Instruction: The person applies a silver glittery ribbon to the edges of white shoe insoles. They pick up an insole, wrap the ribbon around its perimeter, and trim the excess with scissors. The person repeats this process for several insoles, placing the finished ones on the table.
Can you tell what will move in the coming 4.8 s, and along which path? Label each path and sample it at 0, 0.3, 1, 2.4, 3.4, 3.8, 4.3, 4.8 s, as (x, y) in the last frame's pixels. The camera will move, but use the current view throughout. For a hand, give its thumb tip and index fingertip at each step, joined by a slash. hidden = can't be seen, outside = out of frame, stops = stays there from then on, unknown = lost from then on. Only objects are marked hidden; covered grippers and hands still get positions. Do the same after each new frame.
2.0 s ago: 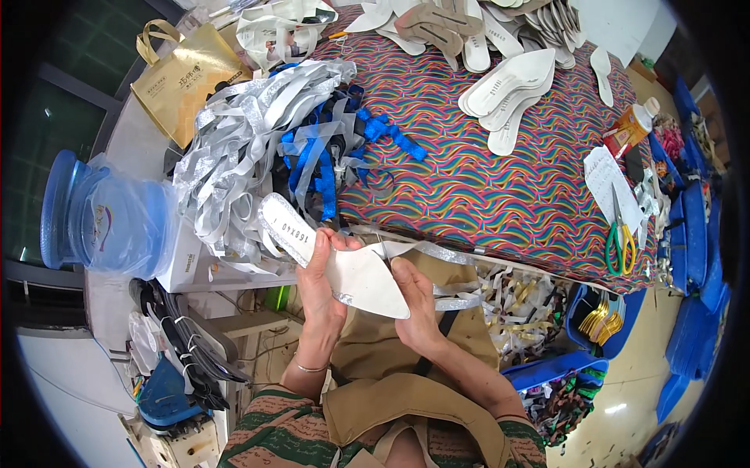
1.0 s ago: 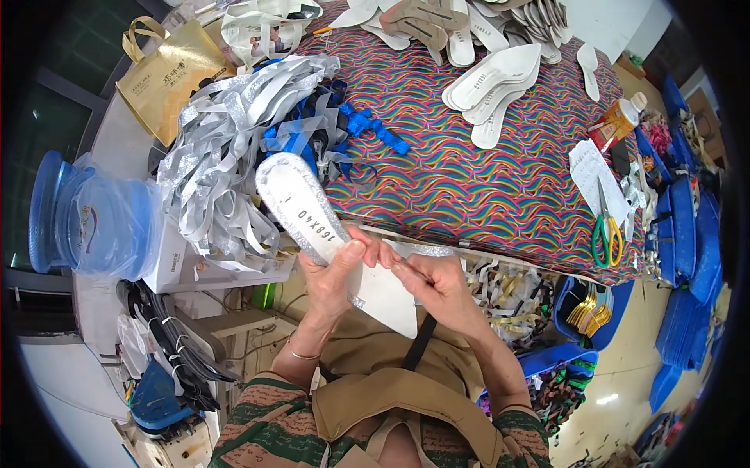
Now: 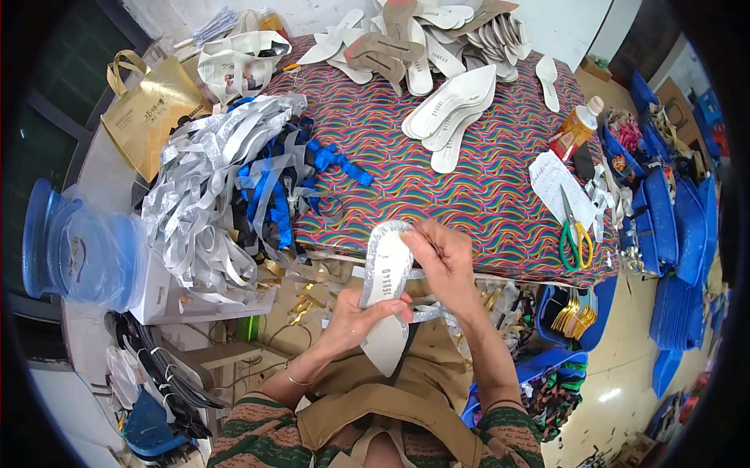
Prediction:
white insole with silver trim: (386, 292) (397, 298) (406, 274) (365, 126) stops
silver glitter ribbon: hidden hidden hidden (389, 275) (506, 263) (536, 258) (485, 204) (484, 201)
small metal thread snips: (425, 270) (441, 243) (465, 210) (413, 286) (550, 257) (610, 244) (512, 149) (509, 151)
fanned stack of white insoles: (450, 112) (450, 112) (450, 112) (450, 112) (450, 112) (456, 104) (456, 102) (448, 96)
left hand: (402, 305)/(409, 304) (408, 310)/(414, 307) (388, 245)/(438, 262) (373, 271)/(376, 258) (498, 247)/(509, 265) (443, 145)/(439, 129) (428, 127)/(421, 112) (380, 64)/(356, 63)
right hand: (404, 236)/(414, 247) (405, 244)/(434, 259) (433, 210)/(436, 220) (412, 288)/(408, 273) (504, 263)/(504, 252) (575, 229)/(569, 226) (492, 153)/(495, 157) (489, 154)/(492, 155)

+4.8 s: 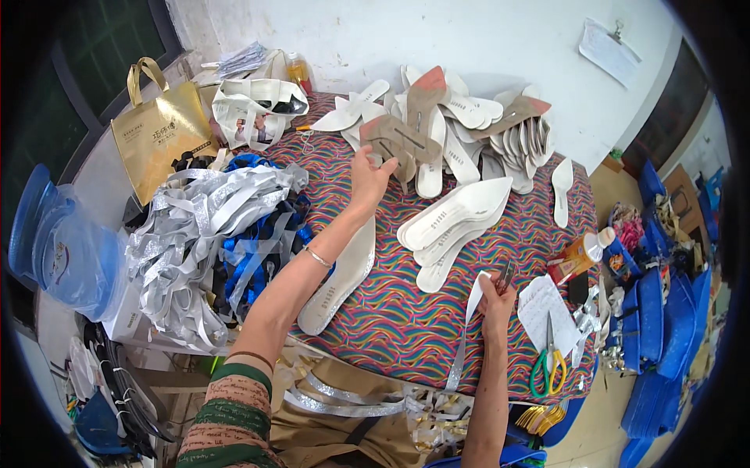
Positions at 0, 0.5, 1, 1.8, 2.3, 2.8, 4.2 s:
silver glitter ribbon: (466, 325) (468, 328) (469, 327) (478, 344) (477, 339) (473, 338) (471, 335)
small metal thread snips: (505, 277) (506, 275) (508, 274) (520, 286) (528, 293) (515, 288) (506, 286)
fanned stack of white insoles: (454, 225) (454, 225) (454, 225) (454, 225) (454, 225) (459, 225) (330, 125)
bunch of brown and white insoles: (398, 143) (388, 142) (341, 173) (472, 283) (476, 230) (479, 236) (347, 108)
left hand: (394, 158)/(371, 148) (407, 171)/(407, 133) (327, 204)/(311, 158) (450, 338)/(452, 295) (459, 272)/(448, 231) (466, 258)/(461, 213) (333, 127)/(325, 113)
right hand: (484, 278)/(487, 278) (485, 278)/(489, 280) (489, 277)/(490, 277) (516, 296)/(513, 295) (511, 291)/(508, 293) (498, 285)/(487, 291) (487, 288)/(484, 289)

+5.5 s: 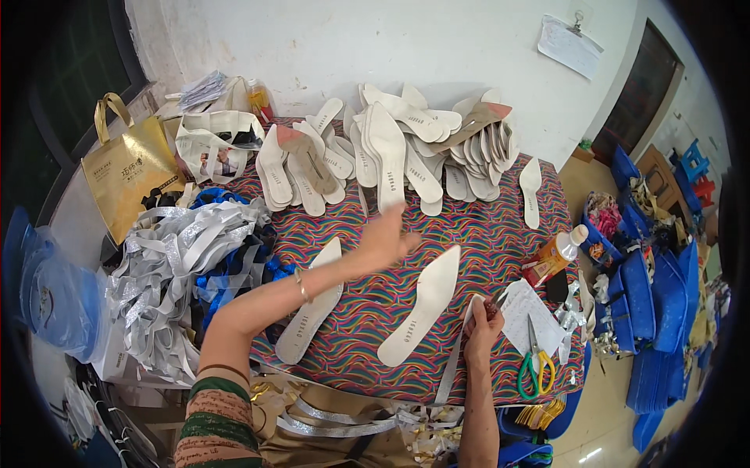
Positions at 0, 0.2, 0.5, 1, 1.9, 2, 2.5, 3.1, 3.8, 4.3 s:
silver glitter ribbon: (456, 351) (455, 350) (455, 347) (467, 353) (428, 374) (429, 371) (442, 380) (441, 388) (420, 437) (416, 413)
small metal thread snips: (497, 303) (491, 302) (491, 300) (517, 302) (462, 326) (460, 319) (478, 332) hidden hidden (481, 403)
stack of white insoles: (384, 154) (384, 145) (381, 160) (439, 291) (422, 315) (409, 319) (437, 331) (416, 371) (401, 354) (403, 390)
white pointed insole: hidden hidden hidden hidden hidden hidden hidden hidden (392, 323) (357, 386)
left hand: (416, 243)/(399, 208) (409, 195)/(382, 154) (392, 184)/(381, 151) (412, 338)/(420, 289) (412, 325)/(414, 310) (403, 317)/(413, 302) (423, 363)/(415, 330) (439, 329)/(454, 303) (388, 248)/(407, 269) (439, 346)/(457, 333)
right hand: (480, 299)/(478, 303) (475, 300)/(472, 302) (473, 299)/(471, 299) (500, 297)/(498, 300) (451, 335)/(453, 338) (452, 330)/(454, 334) (460, 339)/(471, 304) (458, 353)/(464, 342) (435, 416)/(445, 412) (455, 379)/(453, 369)

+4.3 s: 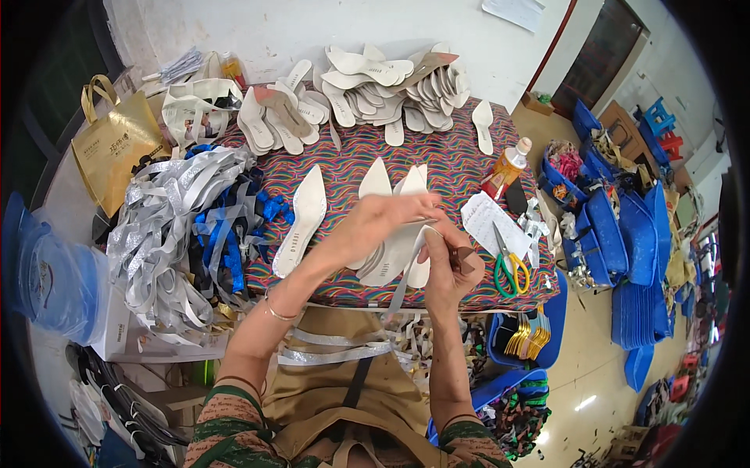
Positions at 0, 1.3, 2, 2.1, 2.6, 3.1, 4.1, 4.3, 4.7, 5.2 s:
silver glitter ribbon: (405, 275) (383, 302) (432, 253) (424, 245) (411, 259) (417, 263) (431, 231) (418, 235) (477, 285) (404, 326)
small metal thread snips: (459, 256) hidden (464, 182) (465, 190) (436, 215) (450, 223) hidden hidden (608, 253) (462, 310)
stack of white insoles: (390, 240) (380, 236) (369, 218) (376, 218) (387, 229) (399, 226) (396, 219) stops
white pointed insole: hidden hidden (430, 211) (422, 230) (439, 222) stops
white insole stamped 168X40: hidden hidden hidden hidden hidden hidden hidden (359, 323) (336, 363) (339, 338)
left hand: (412, 203)/(425, 203) (386, 183)/(399, 188) (367, 155)/(371, 150) (387, 167)/(390, 160) (383, 200)/(391, 188) (406, 221)/(404, 222) (412, 302)/(411, 297) (381, 285)/(377, 280) (349, 339)/(355, 323) (349, 313)/(362, 306)
right hand: (431, 235)/(428, 226) (389, 255)/(382, 247) (451, 171)/(454, 162) (440, 185)/(440, 172) (414, 210)/(413, 206) (425, 219)/(426, 197) (435, 160)/(434, 160) (424, 155)/(425, 153) (587, 230)/(584, 221) (434, 303)/(426, 299)

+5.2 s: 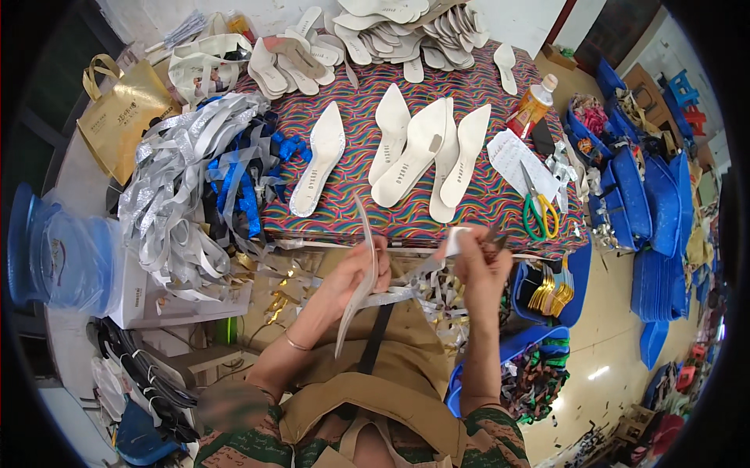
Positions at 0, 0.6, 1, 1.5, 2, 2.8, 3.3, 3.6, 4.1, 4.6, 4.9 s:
silver glitter ribbon: (431, 262) (417, 243) (422, 239) (421, 219) (414, 226) (427, 211) (411, 212) (432, 222) (430, 236) (398, 211) (412, 237)
small metal thread snips: (493, 246) (451, 246) (457, 237) (464, 226) hidden hidden hidden (461, 228) (450, 245) (444, 275) (441, 294)
white insole stamped 168X40: (361, 278) (375, 262) (381, 257) (390, 239) (384, 223) (397, 205) (380, 190) (402, 223) (406, 236) (363, 185) (359, 199)
left hand: (371, 251)/(385, 244) (392, 250)/(393, 232) (403, 237)/(402, 227) (410, 217)/(411, 202) (397, 187)/(406, 180) (407, 196)/(423, 188) (402, 213)/(415, 218) (428, 260)/(431, 258) (426, 269)/(431, 262) (401, 192)/(404, 186) (374, 181)/(384, 188)
right hand: (464, 237)/(455, 233) (426, 241)/(421, 233) (429, 236)/(426, 239) (431, 224)/(427, 220) (409, 274)/(403, 264) (425, 238)/(417, 233) (419, 278)/(419, 265) (427, 239)/(430, 240) (420, 258)/(426, 231) (438, 296)/(431, 273) (424, 287)/(426, 271)

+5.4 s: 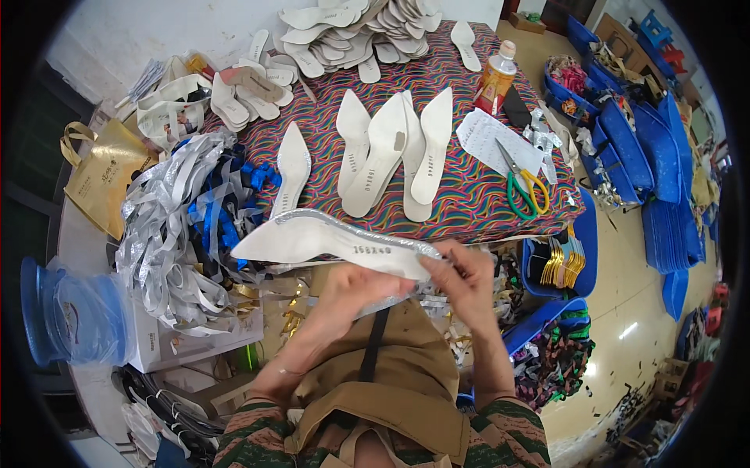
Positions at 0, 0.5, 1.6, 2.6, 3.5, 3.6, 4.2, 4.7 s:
silver glitter ribbon: (381, 236) (384, 274) (392, 257) (345, 227) (260, 276) (255, 281) (272, 292) (289, 284)
small metal thread snips: (456, 297) (484, 294) (475, 271) (404, 271) (316, 260) (308, 264) (316, 278) (323, 291)
white insole stamped 168X40: (337, 243) (283, 263) (362, 294) (339, 265) (206, 297) (208, 303) (240, 313) (246, 300)
left hand: (390, 281)/(390, 260) (345, 287)/(346, 269) (377, 269)/(392, 246) (361, 265)/(374, 250) (190, 271)/(195, 268) (192, 283)/(197, 280) (227, 295)/(232, 293) (252, 288)/(257, 281)
right hand: (424, 264)/(420, 260) (467, 305)/(463, 294) (422, 287)/(426, 281) (373, 276)/(371, 266) (300, 264)/(301, 250) (306, 275)/(300, 266) (290, 303)/(278, 297) (318, 293)/(312, 288)

